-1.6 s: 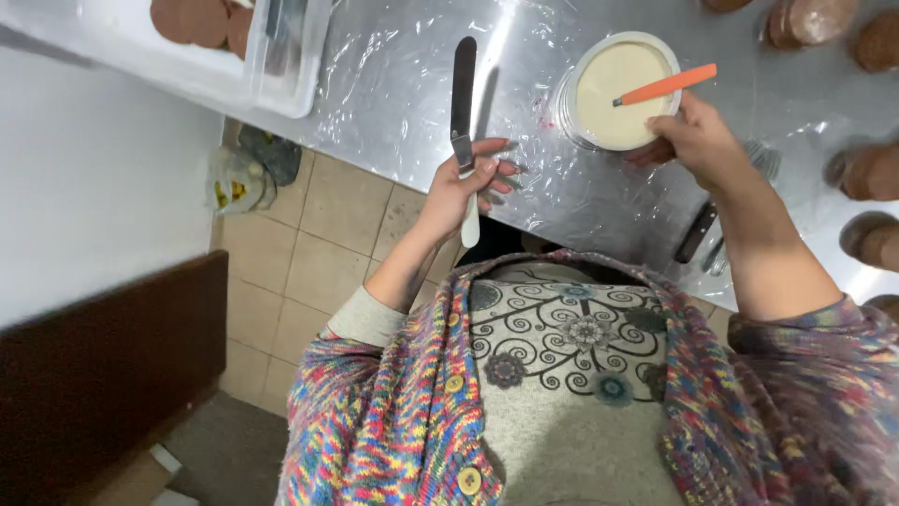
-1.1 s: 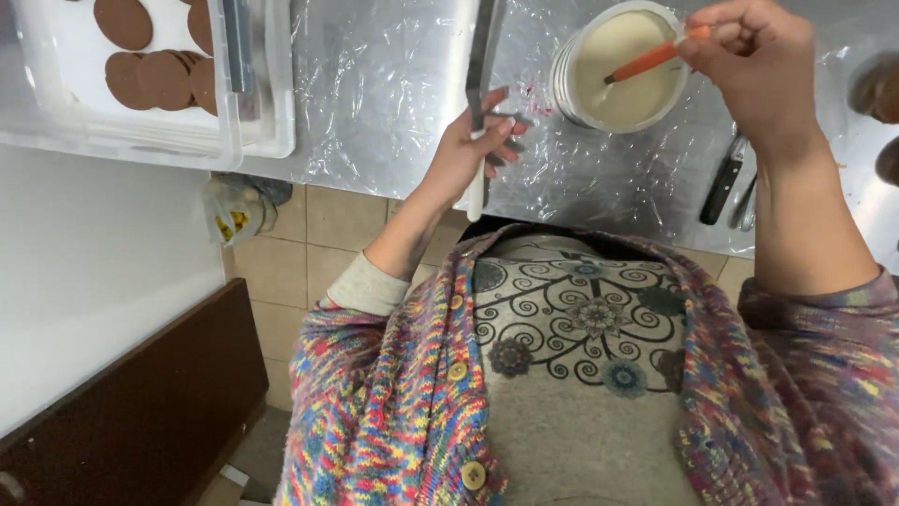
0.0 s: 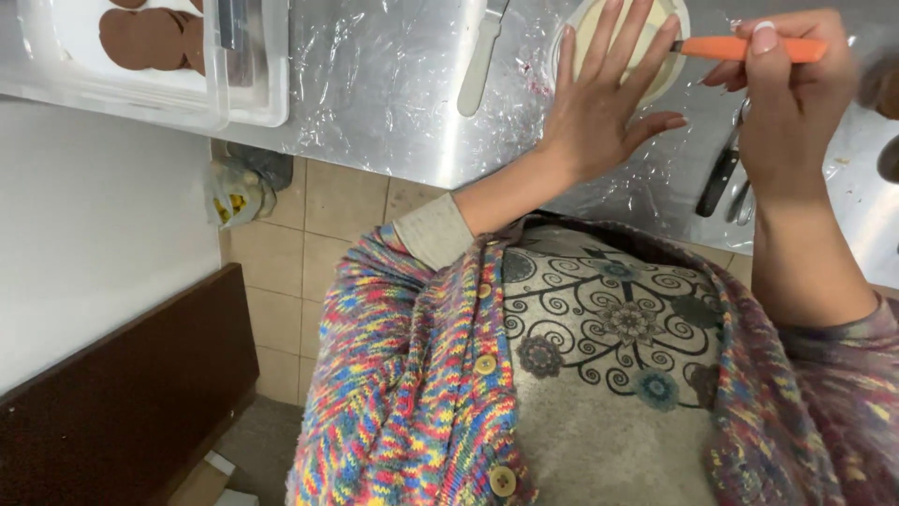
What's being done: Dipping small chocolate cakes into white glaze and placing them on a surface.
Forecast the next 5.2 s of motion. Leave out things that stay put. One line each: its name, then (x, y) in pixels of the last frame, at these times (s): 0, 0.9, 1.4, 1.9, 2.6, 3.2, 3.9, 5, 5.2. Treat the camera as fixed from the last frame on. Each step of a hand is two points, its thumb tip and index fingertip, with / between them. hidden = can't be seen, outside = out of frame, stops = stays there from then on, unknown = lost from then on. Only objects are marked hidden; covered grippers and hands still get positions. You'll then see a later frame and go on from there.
spoon with orange handle: (716, 48) (726, 56) (729, 55) (682, 96) (663, 97) (674, 86) (686, 94) (710, 89) (729, 86)
left hand: (680, 122)/(669, 23) (653, 118)/(652, 30) (638, 106)/(622, 21) (629, 129)/(630, 27) (624, 149)/(666, 55) (627, 133)/(647, 40) (612, 111)/(616, 9) (619, 127)/(617, 46) (617, 126)/(615, 39)
right hand: (771, 45)/(756, 57) (782, 56)/(765, 68) (787, 61)/(775, 66) (693, 134)/(697, 117) (671, 128)/(676, 106) (694, 115)/(691, 104) (709, 129)/(710, 116) (741, 126)/(741, 112) (764, 120)/(761, 109)

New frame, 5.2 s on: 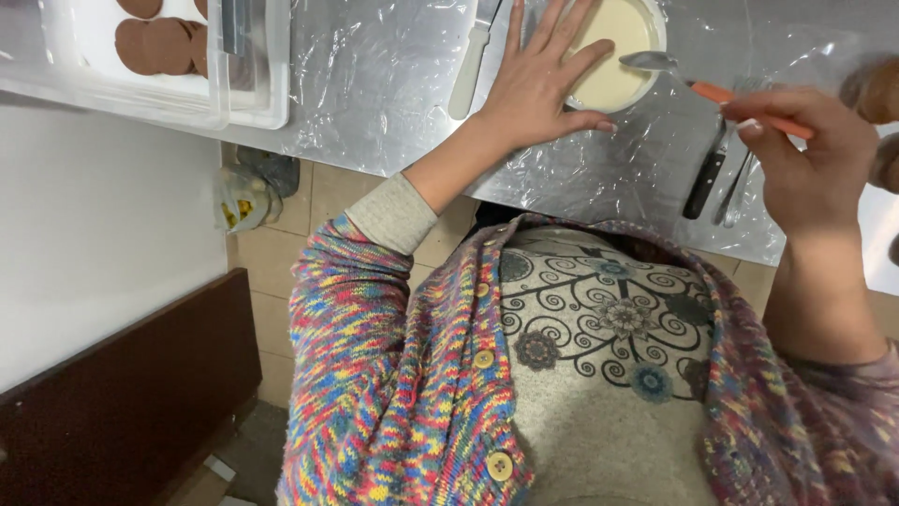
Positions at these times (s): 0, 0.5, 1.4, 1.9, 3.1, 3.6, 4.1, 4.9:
offset spatula with white handle: (482, 25) (482, 25) (482, 25) (482, 25) (482, 25) (518, 46) (499, 43) outside
spoon with orange handle: (714, 93) (661, 104) (670, 81) (673, 81) hidden (706, 11) (728, 19) hidden
left hand: (609, 132)/(605, 49) (611, 146)/(606, 35) (583, 61)/(604, 29) (565, 31)/outside (428, 72)/(480, 56) (501, 128)/(488, 82) (489, 119)/(473, 93) (613, 212)/(632, 127)
right hand: (748, 126)/(745, 115) (681, 108)/(680, 96) (691, 77)/(689, 70) (704, 74)/(693, 71) (849, 55)/(812, 66) (742, 26)/(738, 9) (777, 67)/(785, 49) outside/(850, 177)

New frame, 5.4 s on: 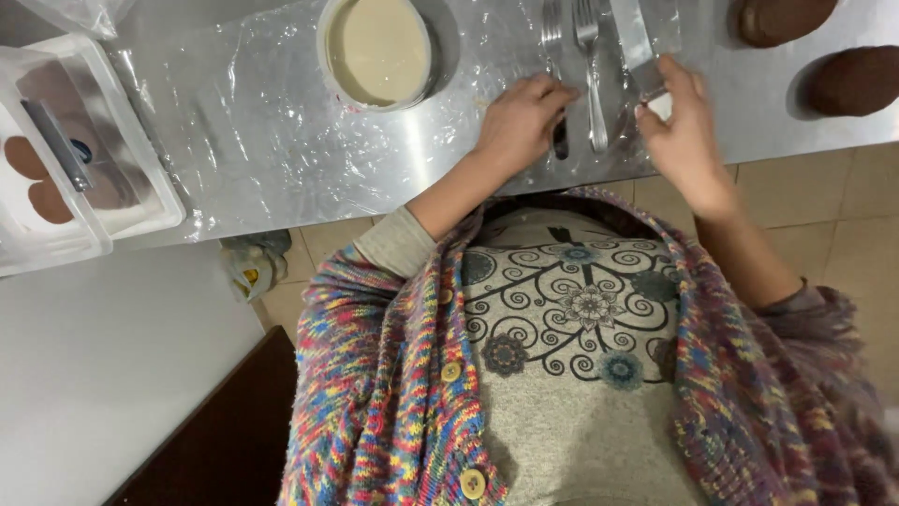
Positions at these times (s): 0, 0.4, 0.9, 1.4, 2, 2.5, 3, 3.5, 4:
offset spatula with white handle: (649, 82) (619, 56) (616, 76) stops
all-metal fork: (591, 70) (540, 70) (539, 76) (531, 83) (479, 118) (488, 116) (468, 105) (478, 117) (452, 126)
left hand: (558, 123)/(575, 93) (563, 130)/(576, 123) (553, 119)/(575, 107) (512, 78)/(521, 55) (435, 121)/(461, 87) (447, 117)/(475, 85) (466, 110)/(468, 67) (470, 128)/(481, 77) (446, 140)/(453, 94)
right hand: (644, 111)/(664, 62) (605, 113)/(620, 53) (658, 104)/(673, 64) (690, 93)/(694, 75) (672, 70)/(675, 42) (611, 124)/(614, 104) (638, 124)/(663, 96) (694, 28)/outside (725, 4)/outside

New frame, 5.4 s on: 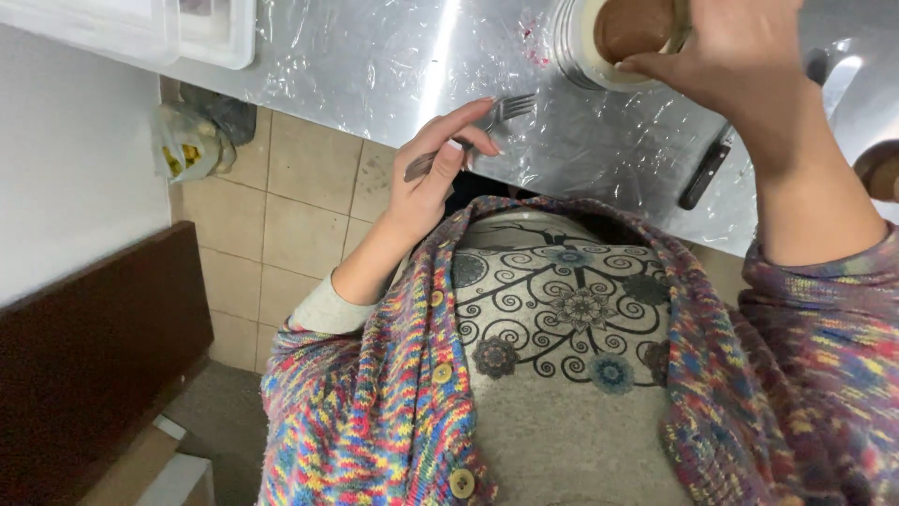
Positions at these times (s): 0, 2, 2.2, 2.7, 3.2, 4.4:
offset spatula with white handle: hidden (745, 60) (675, 50) (686, 24) (707, 27) (639, 32)
all-metal fork: (471, 135) (537, 48) (539, 58) (550, 43) (547, 34) (503, 45)
small round chocolate cake: hidden (586, 38) (586, 38) (584, 34) (580, 33) (558, 39)
left hand: (459, 148)/(482, 103) (545, 61)/(550, 50) (557, 62)/(559, 45) (568, 43)/(564, 30) (563, 29)/(566, 13) (520, 44)/(524, 21)

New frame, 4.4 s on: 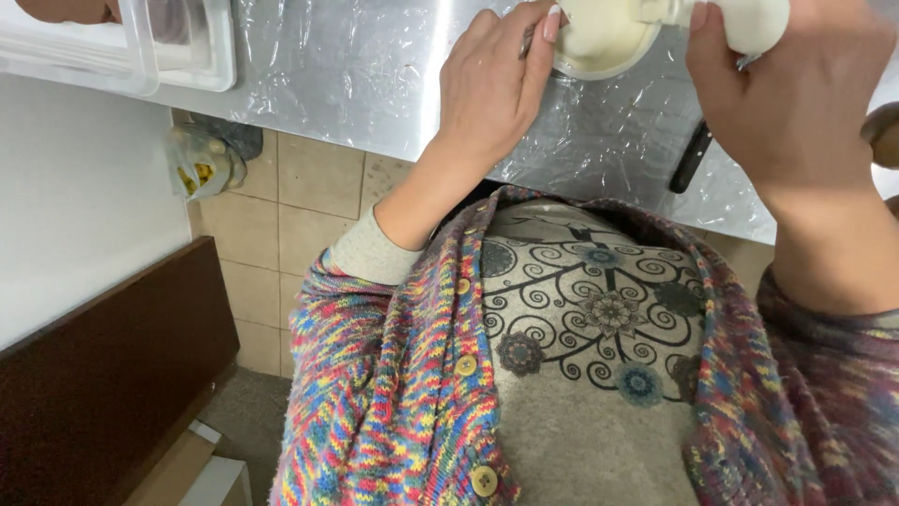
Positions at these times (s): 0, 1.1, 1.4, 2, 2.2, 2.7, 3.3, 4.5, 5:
offset spatula with white handle: (681, 11) (692, 16) (695, 17) (701, 19) (707, 19) (725, 20) (702, 49) (687, 35) (692, 35)
all-metal fork: (534, 31) (558, 22) (558, 20) (539, 13) (538, 12) (541, 7) (526, 19) (550, 29) (575, 4)
small round chocolate cake: (593, 22) (603, 27) (597, 26) (586, 26) (588, 25) (595, 14) (592, 14) (592, 20) (609, 10)
left hand: (552, 29)/(556, 6) (574, 15)/outside (576, 14)/(570, 3) (555, 1)/(559, 0) outside (549, 5)/(558, 0) (521, 11)/(540, 15) (555, 27)/(567, 29) (596, 3)/(596, 1)
right hand: (733, 37)/(736, 51) (742, 30)/(743, 48) (793, 25)/(764, 39) (818, 25)/(777, 46) (810, 29)/(775, 45) (798, 41)/(782, 32) (771, 46)/(770, 44) (765, 40)/(756, 37) (773, 45)/(770, 36)

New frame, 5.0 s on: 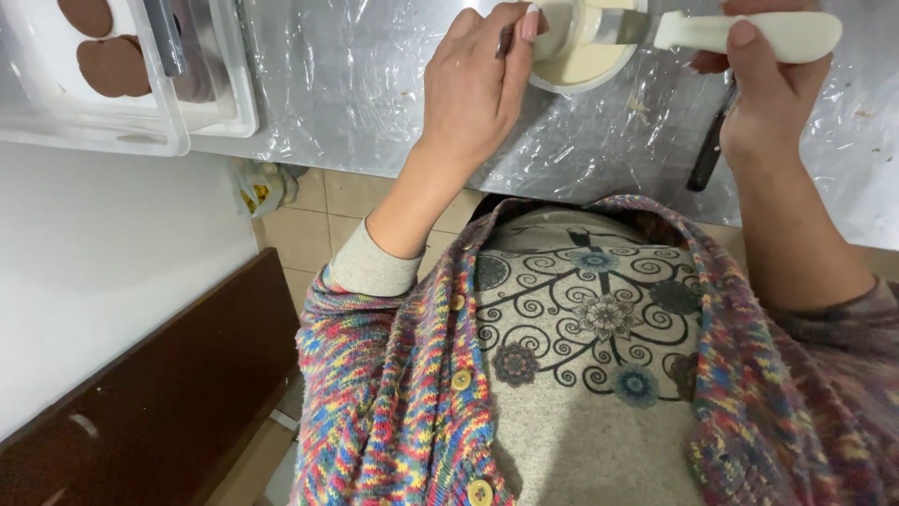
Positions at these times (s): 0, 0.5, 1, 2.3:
offset spatula with white handle: (660, 29) (684, 33) (697, 38) (715, 28)
all-metal fork: (514, 31) (525, 31) (530, 28) (412, 41)
left hand: (531, 28)/(536, 23) (543, 27)/(548, 20) (542, 24)/(550, 25) (358, 34)/(412, 38)
right hand: (745, 31)/(745, 20) (783, 36)/(776, 32) (811, 40)/(797, 40) (823, 44)/(802, 42)

